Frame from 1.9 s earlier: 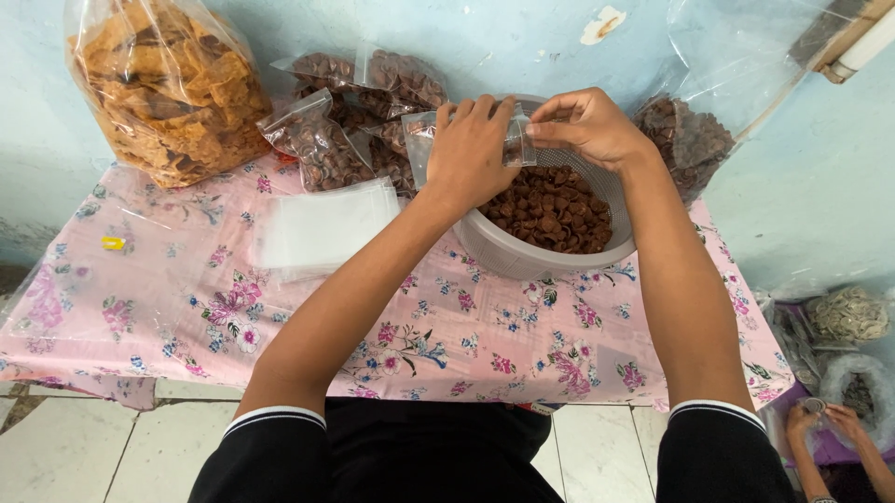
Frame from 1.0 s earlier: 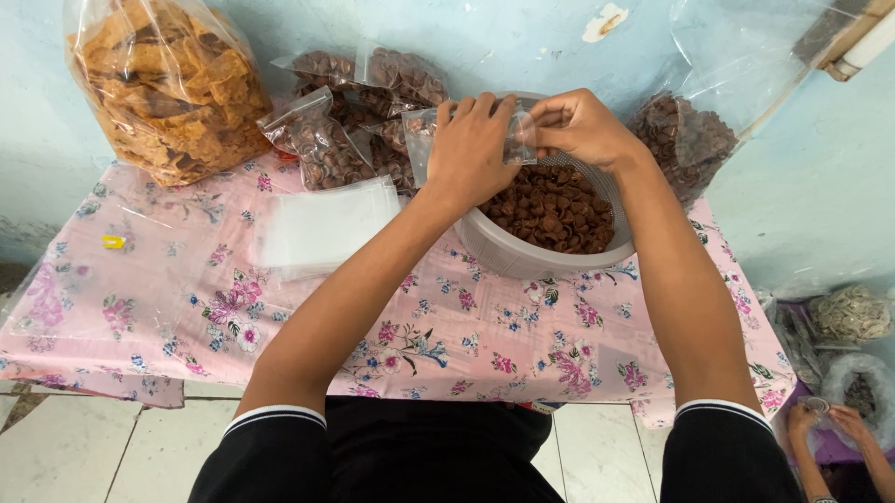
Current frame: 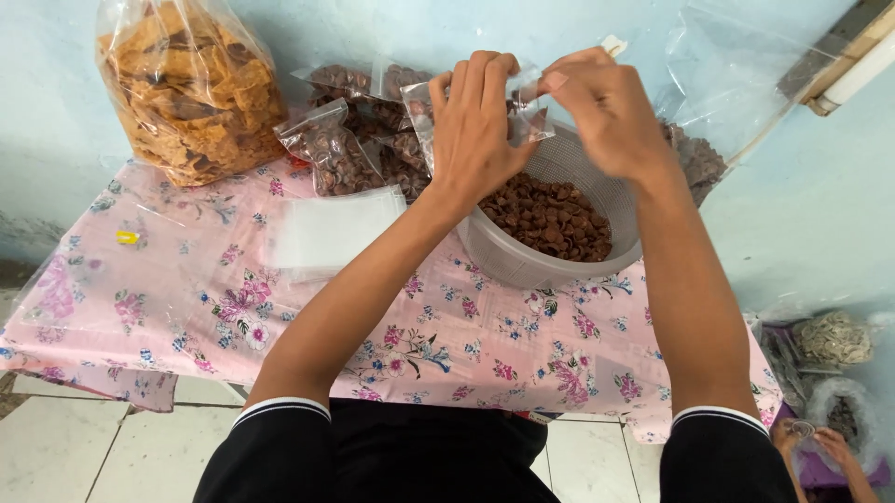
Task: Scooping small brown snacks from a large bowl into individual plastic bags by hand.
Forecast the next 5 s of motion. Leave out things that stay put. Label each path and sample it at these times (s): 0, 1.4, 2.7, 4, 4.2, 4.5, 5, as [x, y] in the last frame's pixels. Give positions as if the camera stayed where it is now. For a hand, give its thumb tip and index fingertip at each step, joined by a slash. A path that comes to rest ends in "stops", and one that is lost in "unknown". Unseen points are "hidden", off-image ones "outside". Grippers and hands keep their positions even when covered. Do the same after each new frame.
small clear zip bag of brown snacks: [475, 115] [508, 95] [468, 111] [491, 86] [495, 82] [483, 145] [480, 160]
left hand: [526, 112]/[513, 75] [518, 118]/[519, 49] [509, 120]/[477, 55] unknown
right hand: [552, 76]/[525, 101] [567, 81]/[531, 52] [483, 208]/[489, 180] [536, 80]/[558, 78] [542, 111]/[532, 103] [508, 180]/[502, 172] [498, 191]/[504, 183]

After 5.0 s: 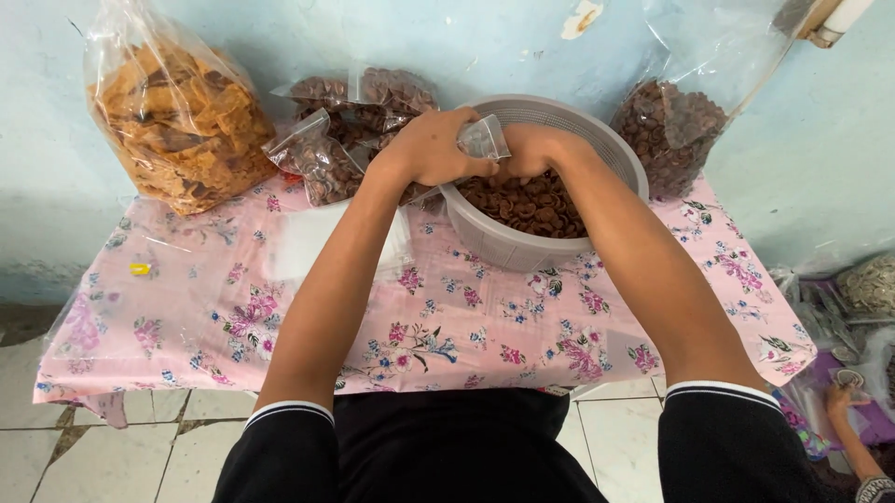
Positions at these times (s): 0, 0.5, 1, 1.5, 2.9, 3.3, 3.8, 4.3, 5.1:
left hand: [509, 169]/[479, 123] [507, 168]/[477, 123] [510, 166]/[481, 125] [506, 164]/[487, 130] [496, 163]/[480, 147] [497, 161]/[481, 139] [497, 163]/[473, 152] [493, 146]/[480, 149] [494, 143]/[481, 145]
right hand: [488, 178]/[494, 169] [475, 185]/[474, 164] [474, 182]/[473, 160] [459, 202]/[463, 164] [498, 139]/[491, 134] [495, 131]/[487, 125] [487, 134]/[483, 129] [487, 112]/[488, 123] [461, 174]/[468, 156]

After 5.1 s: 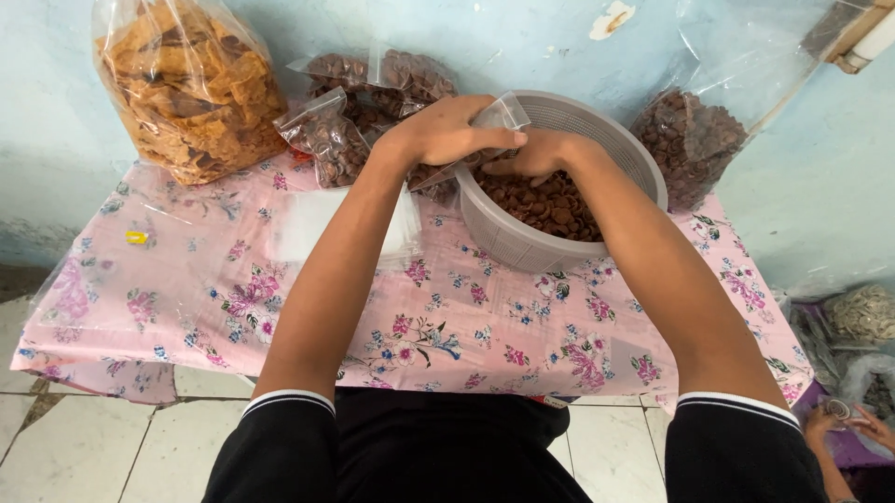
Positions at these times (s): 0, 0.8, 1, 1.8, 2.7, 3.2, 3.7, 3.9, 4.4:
left hand: [523, 139]/[505, 139] [533, 154]/[507, 130] [531, 153]/[509, 130] [498, 152]/[496, 139] [503, 149]/[497, 134] stops
right hand: [479, 169]/[485, 150] [497, 171]/[502, 157] [497, 174]/[495, 153] [518, 98]/[528, 103] [508, 105]/[504, 100] [521, 100]/[514, 102] [491, 180]/[501, 144] [490, 184]/[499, 155] [501, 191]/[505, 164]

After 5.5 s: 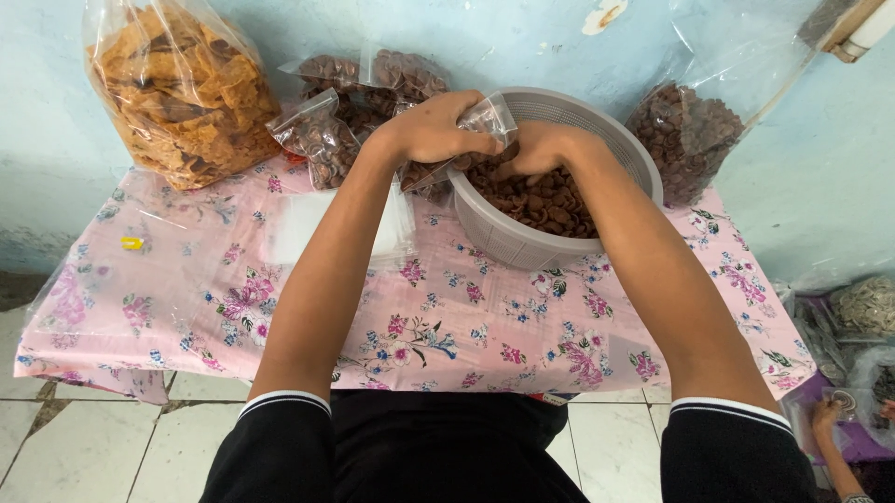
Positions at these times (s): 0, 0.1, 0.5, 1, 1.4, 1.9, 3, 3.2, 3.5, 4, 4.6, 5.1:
right hand: [497, 173]/[492, 155] [479, 181]/[481, 159] [487, 184]/[491, 170] [510, 174]/[499, 167] [510, 164]/[509, 167] [503, 167]/[511, 167] [506, 169]/[507, 161] [511, 147]/[508, 139] [516, 112]/[513, 107] [506, 108]/[504, 101] [503, 114]/[505, 110] [505, 107]/[501, 106]

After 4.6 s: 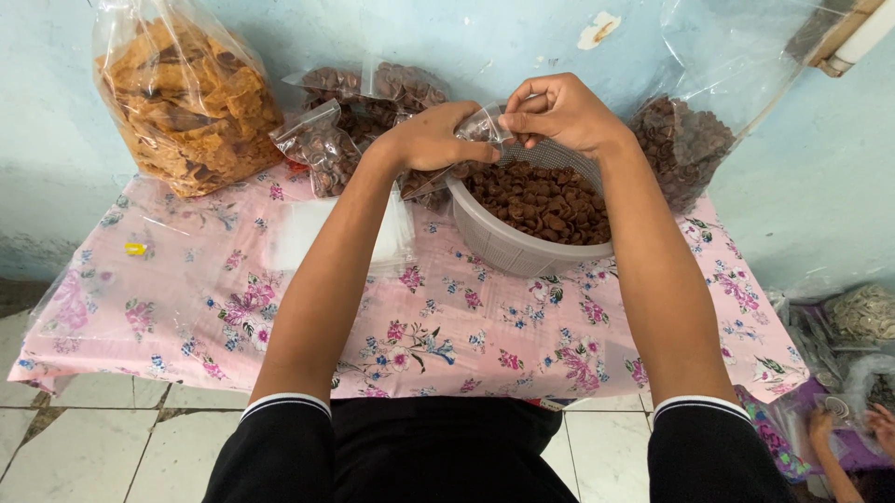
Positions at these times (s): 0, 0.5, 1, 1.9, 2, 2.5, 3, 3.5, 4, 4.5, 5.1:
small clear zip bag of brown snacks: [457, 148] [457, 149] [457, 150] [457, 149] [457, 148] [454, 149] [453, 147] [455, 148] [458, 150] [469, 118] [468, 93]
left hand: [498, 157]/[487, 142] [499, 156]/[489, 141] [498, 155]/[493, 137] [496, 157]/[488, 140] [497, 157]/[488, 141] [496, 157]/[484, 142] [498, 155]/[484, 141] [497, 157]/[488, 141] [499, 163]/[480, 150] [483, 157]/[482, 55] [493, 110]/[492, 64]
right hand: [501, 123]/[503, 120] [503, 117]/[499, 117] [510, 136]/[508, 127] [502, 116]/[519, 113] [503, 111]/[514, 116] [505, 127]/[498, 113] [505, 137]/[494, 114] [503, 114]/[500, 116] [498, 112]/[477, 125] [508, 87]/[501, 84] [495, 64]/[500, 60]

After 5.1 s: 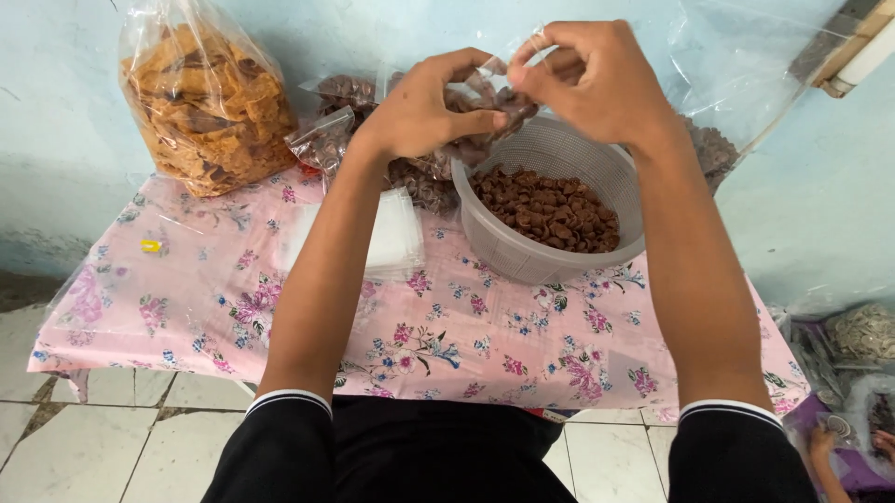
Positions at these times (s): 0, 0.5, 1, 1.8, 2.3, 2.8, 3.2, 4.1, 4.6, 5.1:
small clear zip bag of brown snacks: [482, 103] [505, 48] [511, 58] [486, 57] [465, 48] [465, 57] [473, 56] [515, 88] [514, 105] [515, 108]
left hand: [506, 120]/[506, 77] [473, 58]/[482, 18] [519, 78]/[510, 32] [504, 82]/[485, 16] [486, 72]/[471, 11] [487, 85]/[480, 36] [496, 81]/[492, 57] [547, 149]/[498, 13] [542, 142]/[526, 44] [530, 136]/[524, 59]
right hand: [510, 77]/[514, 73] [559, 41]/[555, 39] [564, 36]/[574, 44] [532, 62]/[515, 48] [516, 34]/[501, 32] [512, 63]/[485, 51] [514, 49]/[506, 42] [540, 71]/[528, 83] [534, 85]/[525, 61] [553, 169]/[563, 156]

